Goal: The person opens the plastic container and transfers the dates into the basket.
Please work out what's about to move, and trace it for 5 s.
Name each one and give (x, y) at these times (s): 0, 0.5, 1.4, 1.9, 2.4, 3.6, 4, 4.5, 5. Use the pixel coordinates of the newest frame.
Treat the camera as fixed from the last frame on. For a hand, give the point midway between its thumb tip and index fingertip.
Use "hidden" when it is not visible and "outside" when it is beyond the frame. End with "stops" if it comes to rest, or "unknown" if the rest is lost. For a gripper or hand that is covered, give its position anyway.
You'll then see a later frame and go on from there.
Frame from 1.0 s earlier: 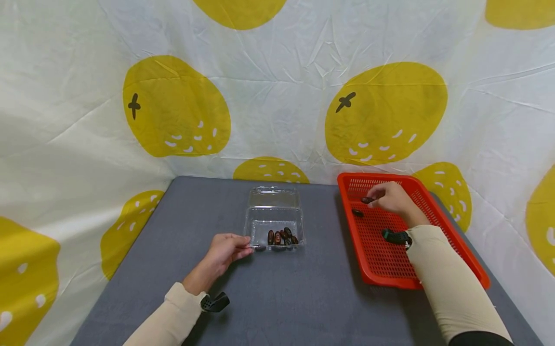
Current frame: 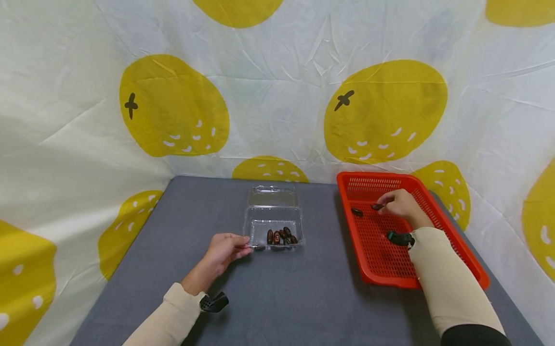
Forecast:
right hand: (385, 209) (384, 212) (375, 199) (358, 188) (343, 187) (310, 197) (300, 206) (286, 216) (268, 230)

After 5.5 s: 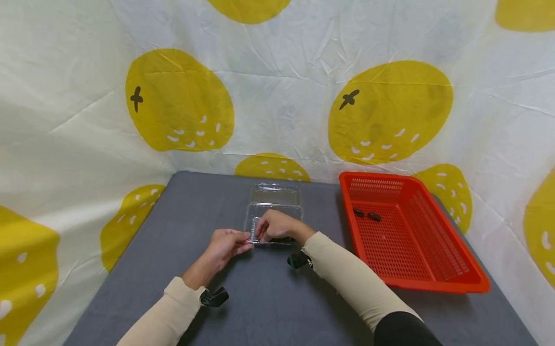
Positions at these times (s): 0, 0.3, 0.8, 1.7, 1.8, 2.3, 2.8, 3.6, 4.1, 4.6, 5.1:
small dark date: (261, 240) (261, 238) (262, 235) (276, 216) (281, 212) (298, 206) (319, 202) (353, 199) (368, 200) (380, 204) (387, 208)
right hand: (263, 242) (264, 243) (264, 236) (282, 217) (288, 214) (305, 205) (326, 202) (362, 200) (377, 201) (389, 206) (397, 210)

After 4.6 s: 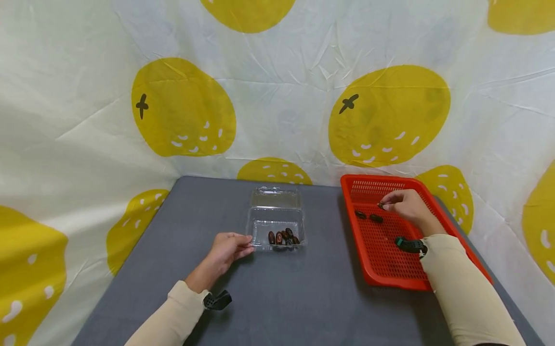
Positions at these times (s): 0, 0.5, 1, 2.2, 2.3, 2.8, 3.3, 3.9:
small dark date: (381, 205) (388, 209) (390, 215) (393, 223) stops
right hand: (390, 207) (398, 211) (401, 217) (385, 206) (380, 203) (359, 194) (335, 195) (304, 205)

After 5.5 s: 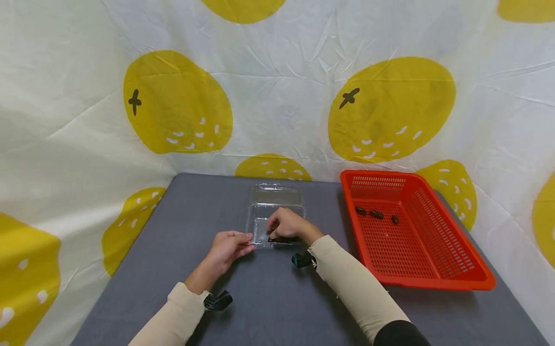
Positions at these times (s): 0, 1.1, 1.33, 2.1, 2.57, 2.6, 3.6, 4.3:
long brown date: (271, 236) (273, 220) (283, 214) (322, 200) (343, 197) (344, 197) (367, 202) (367, 212)
right hand: (274, 236) (279, 217) (289, 213) (330, 198) (352, 196) (353, 196) (376, 201) (375, 210)

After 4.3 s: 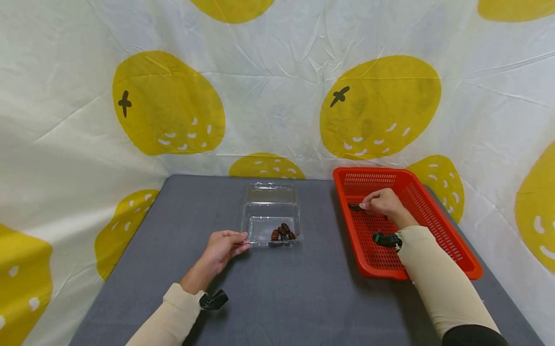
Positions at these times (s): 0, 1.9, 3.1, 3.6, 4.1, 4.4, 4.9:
reddish-brown date: (275, 235) (275, 235) (272, 235) (270, 235) (276, 222) (290, 216) (321, 208)
right hand: (367, 206) (296, 207) (278, 237) (275, 236) (282, 225) (296, 217) (328, 210)

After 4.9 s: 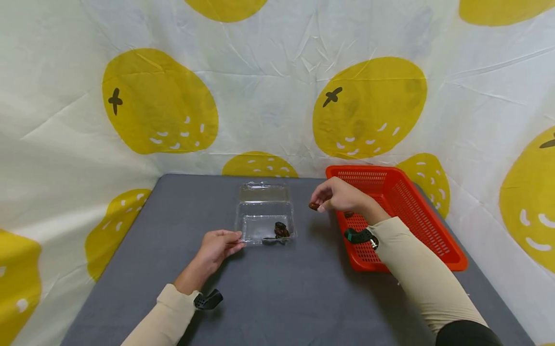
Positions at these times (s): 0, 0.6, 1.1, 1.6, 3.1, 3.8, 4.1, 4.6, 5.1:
reddish-brown date: (315, 206) (344, 206) (355, 207) (360, 208) (361, 215) stops
right hand: (321, 207) (350, 208) (362, 208) (369, 208) (368, 217) (367, 211) (362, 202) (345, 193) (320, 201)

